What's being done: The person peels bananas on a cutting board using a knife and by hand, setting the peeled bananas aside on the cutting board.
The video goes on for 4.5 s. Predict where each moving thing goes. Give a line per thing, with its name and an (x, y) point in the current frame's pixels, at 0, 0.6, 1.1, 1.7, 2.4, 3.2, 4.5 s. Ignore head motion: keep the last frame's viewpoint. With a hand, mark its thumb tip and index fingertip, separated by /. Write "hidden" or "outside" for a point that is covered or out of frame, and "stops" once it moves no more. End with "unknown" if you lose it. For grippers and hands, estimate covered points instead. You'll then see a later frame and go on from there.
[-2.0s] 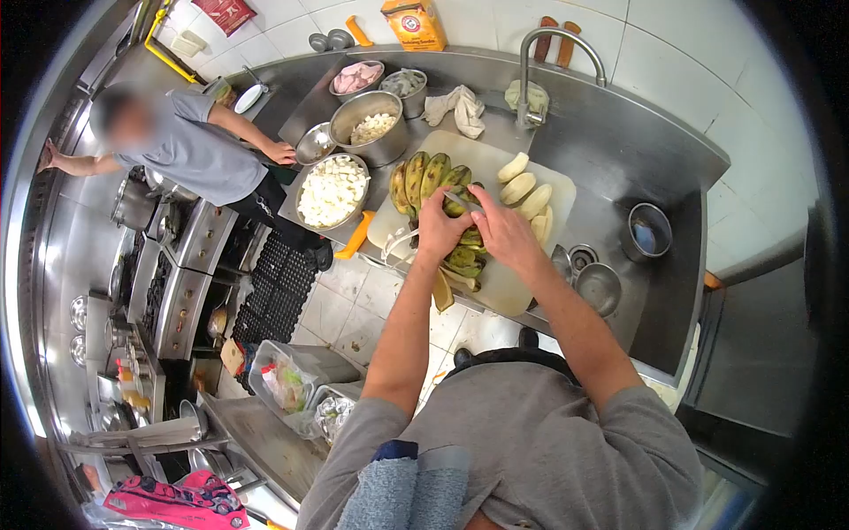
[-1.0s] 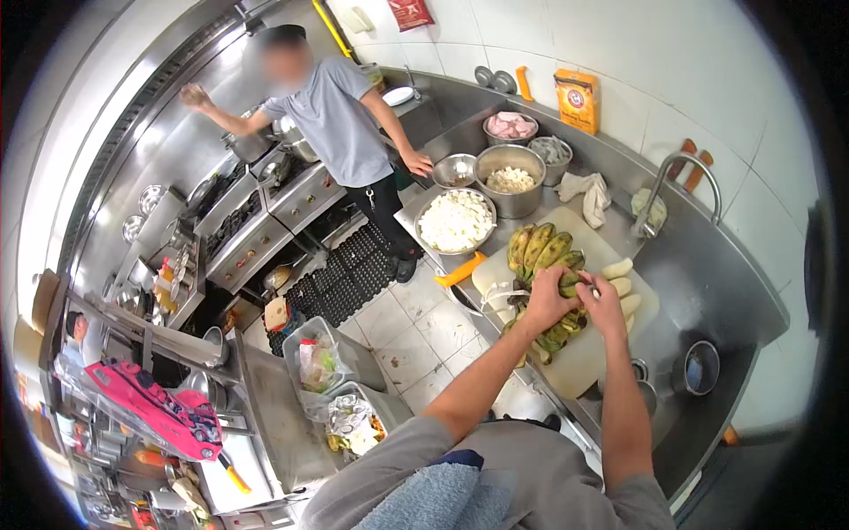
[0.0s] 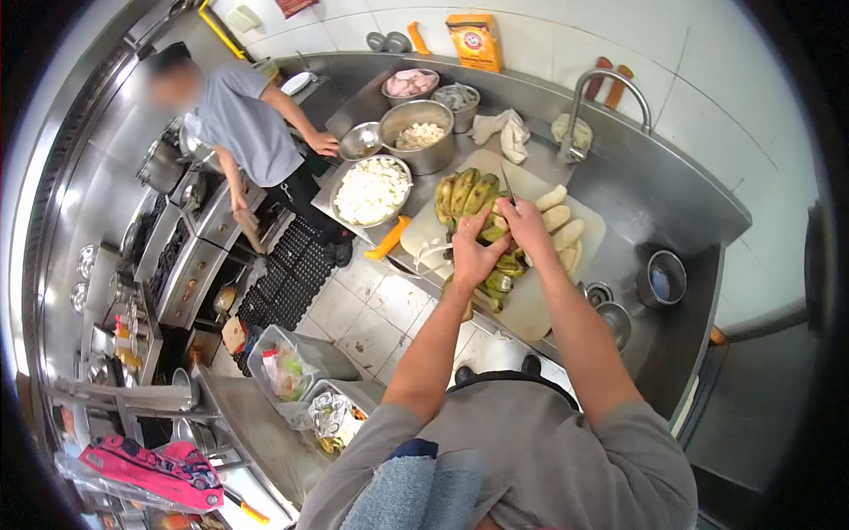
white-handled knife: (509, 193) (559, 168) (275, 352) (545, 227) (523, 248) (510, 272) (497, 206)
banana: (492, 227) (500, 233) (493, 229) (478, 230) (446, 233) (461, 234) (446, 227)
left hand: (506, 234)/(490, 205) (513, 246)/(498, 215) (509, 244)/(493, 217) (495, 231)/(475, 216) (448, 219)/(445, 214) (477, 240)/(460, 220) (450, 227)/(442, 210)
right hand: (498, 199)/(501, 206) (539, 154)/(544, 174) (277, 366)/(289, 357) (524, 232)/(527, 224) (509, 255)/(511, 236) (497, 245)/(489, 242) (502, 217)/(498, 201)

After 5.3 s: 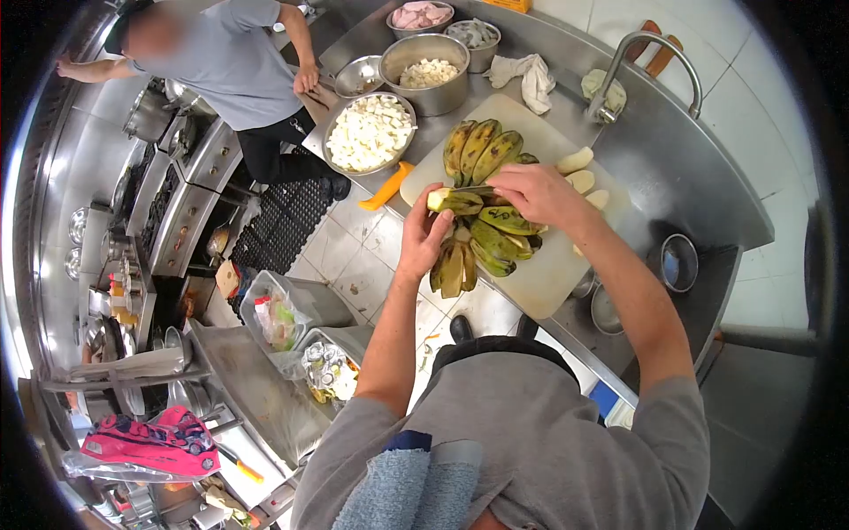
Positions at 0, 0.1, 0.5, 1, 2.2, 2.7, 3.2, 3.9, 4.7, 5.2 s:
white-handled knife: (483, 188) (482, 190) (480, 189) (481, 190) (516, 194) (480, 176) (465, 169) (466, 171) (461, 187) (456, 209)
left hand: (450, 212)/(442, 184) (451, 212)/(442, 185) (447, 211)/(439, 185) (445, 211)/(439, 186) (436, 206)/(434, 183) (456, 216)/(444, 186) (471, 211)/(440, 189) (477, 205)/(447, 196) (473, 209)/(446, 192) (474, 213)/(441, 187)
right hand: (501, 191)/(494, 184) (498, 192)/(490, 184) (500, 190)/(488, 186) (511, 195)/(495, 189) (537, 210)/(532, 205) (475, 194)/(484, 186) (458, 201)/(464, 195) (463, 206)/(461, 194) (475, 207)/(459, 188) (473, 216)/(444, 194)

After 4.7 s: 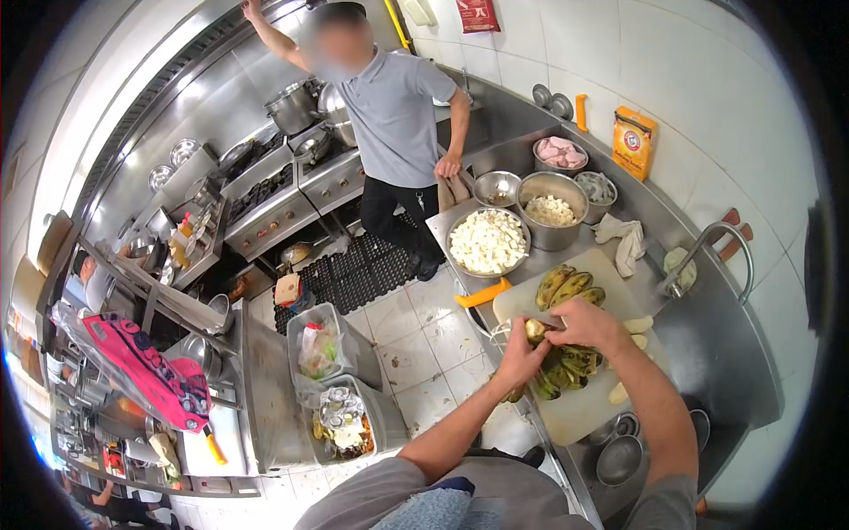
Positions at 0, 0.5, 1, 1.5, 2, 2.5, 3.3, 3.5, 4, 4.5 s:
white-handled knife: (549, 319) (539, 334) (538, 345) (549, 320) (538, 312) (549, 308) (575, 294) (571, 323) (564, 333) (563, 323)
right hand: (553, 337)/(547, 319) (549, 345)/(535, 319) (544, 345)/(535, 316) (550, 336)/(539, 315) (547, 329)/(544, 318) (547, 321)/(549, 313) (573, 307)/(578, 307) (560, 338)/(571, 337) (555, 347)/(568, 335) (548, 346)/(567, 331)

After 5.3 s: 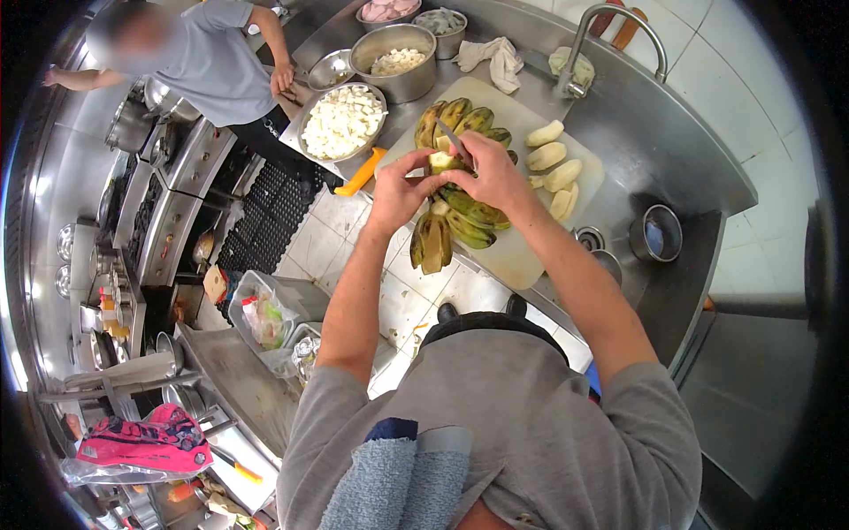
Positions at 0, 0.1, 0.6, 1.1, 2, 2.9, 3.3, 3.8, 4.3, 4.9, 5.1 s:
white-handled knife: (459, 147) (457, 142) (449, 155) (457, 167) (446, 163) (494, 143) (450, 156) (459, 156) (452, 149) (459, 153) (463, 153)
left hand: (444, 178)/(435, 154) (444, 175)/(434, 150) (435, 178)/(429, 154) (428, 178)/(423, 152) (428, 161)/(421, 149) (430, 174)/(400, 152) (444, 181)/(417, 142) (445, 172)/(435, 156) (436, 170)/(434, 178) (440, 165)/(434, 151) (444, 162)/(439, 149)
right hand: (447, 174)/(460, 155) (446, 172)/(460, 154) (449, 176)/(462, 160) (468, 183)/(473, 168) (453, 183)/(463, 167) (488, 156)/(480, 143) (441, 181)/(451, 160) (454, 168)/(452, 146) (449, 157)/(448, 137) (451, 167)/(457, 149) (453, 166)/(455, 151)

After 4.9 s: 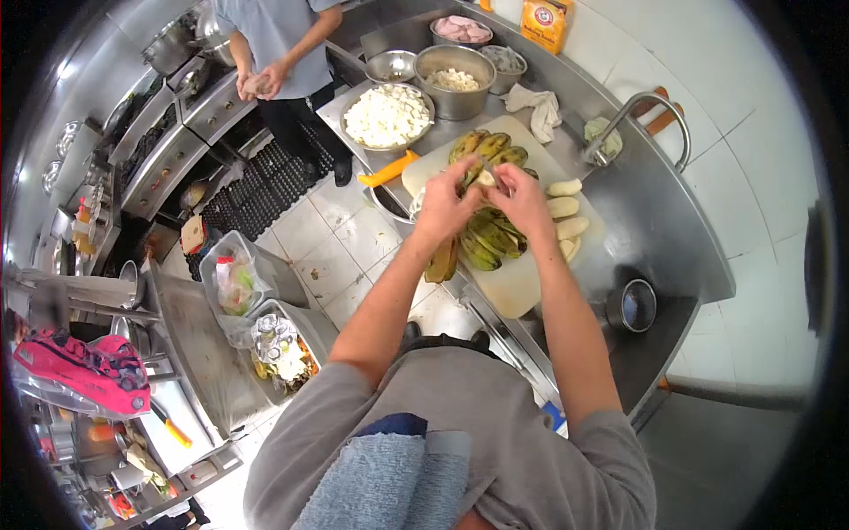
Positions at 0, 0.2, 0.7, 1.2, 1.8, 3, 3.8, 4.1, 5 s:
white-handled knife: (496, 179) (500, 180) (488, 174) (489, 174) (504, 175) (494, 178) (496, 180) (490, 182) (574, 149)
banana: (483, 179) (490, 184) (478, 173) (478, 175) (489, 175) (481, 183) (485, 186) (482, 190) (544, 150)
left hand: (479, 183)/(476, 170) (482, 182)/(480, 170) (472, 166)/(470, 160) (466, 166)/(462, 162) (486, 189)/(485, 161) (482, 196)/(469, 183) (477, 211)/(473, 198) (478, 213)/(474, 205) (470, 219)/(472, 188)
right hand: (486, 189)/(494, 175) (488, 188)/(493, 176) (483, 181)/(493, 171) (477, 185)/(483, 169) (492, 182)/(492, 171) (487, 182)/(488, 170) (489, 194)/(489, 174) (488, 195)/(488, 171) (554, 147)/(564, 134)

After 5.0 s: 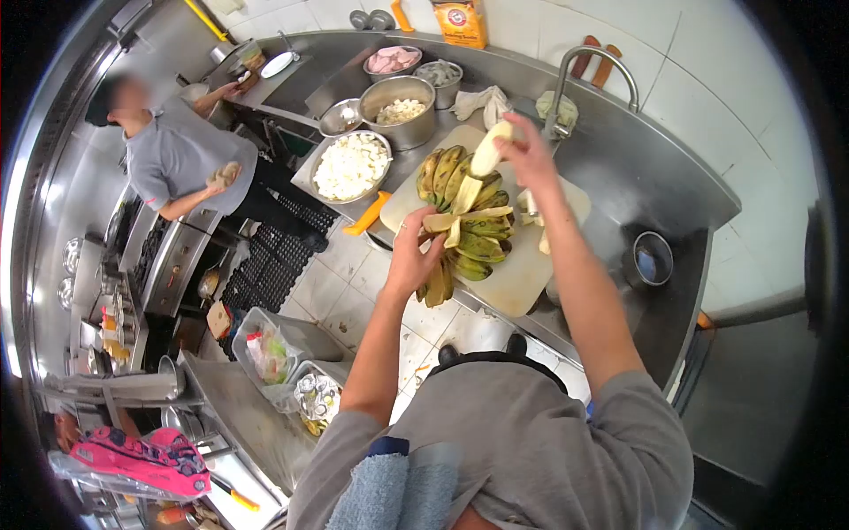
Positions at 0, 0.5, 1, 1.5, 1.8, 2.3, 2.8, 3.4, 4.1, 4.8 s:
white-handled knife: (517, 136) (542, 168) (548, 201) (538, 206) (534, 212) (497, 192) (491, 192) (481, 182) (495, 171) (495, 156)
banana: (491, 148) (526, 182) (532, 175) (527, 182) stops
banana: hidden hidden hidden (490, 181) (492, 181) (482, 188) (477, 191) (471, 191) (469, 190) (464, 193)
left hand: (444, 239)/(435, 210) (469, 224)/(449, 186) (494, 212)/(494, 199) (491, 185)/(486, 167) (495, 196)/(488, 172) (492, 205)/(484, 185) (487, 201)/(476, 178) (481, 201)/(471, 182) (481, 199)/(471, 177) (472, 199)/(463, 180)
right hand: (496, 143)/(504, 126) (529, 174)/(542, 174) (517, 176)/(526, 173) (526, 200)/(524, 205) (540, 204)/(525, 202) (506, 201)/(504, 179) (501, 202)/(498, 178) (489, 193)/(489, 178) (481, 183)/(478, 179) (478, 168)/(476, 176)

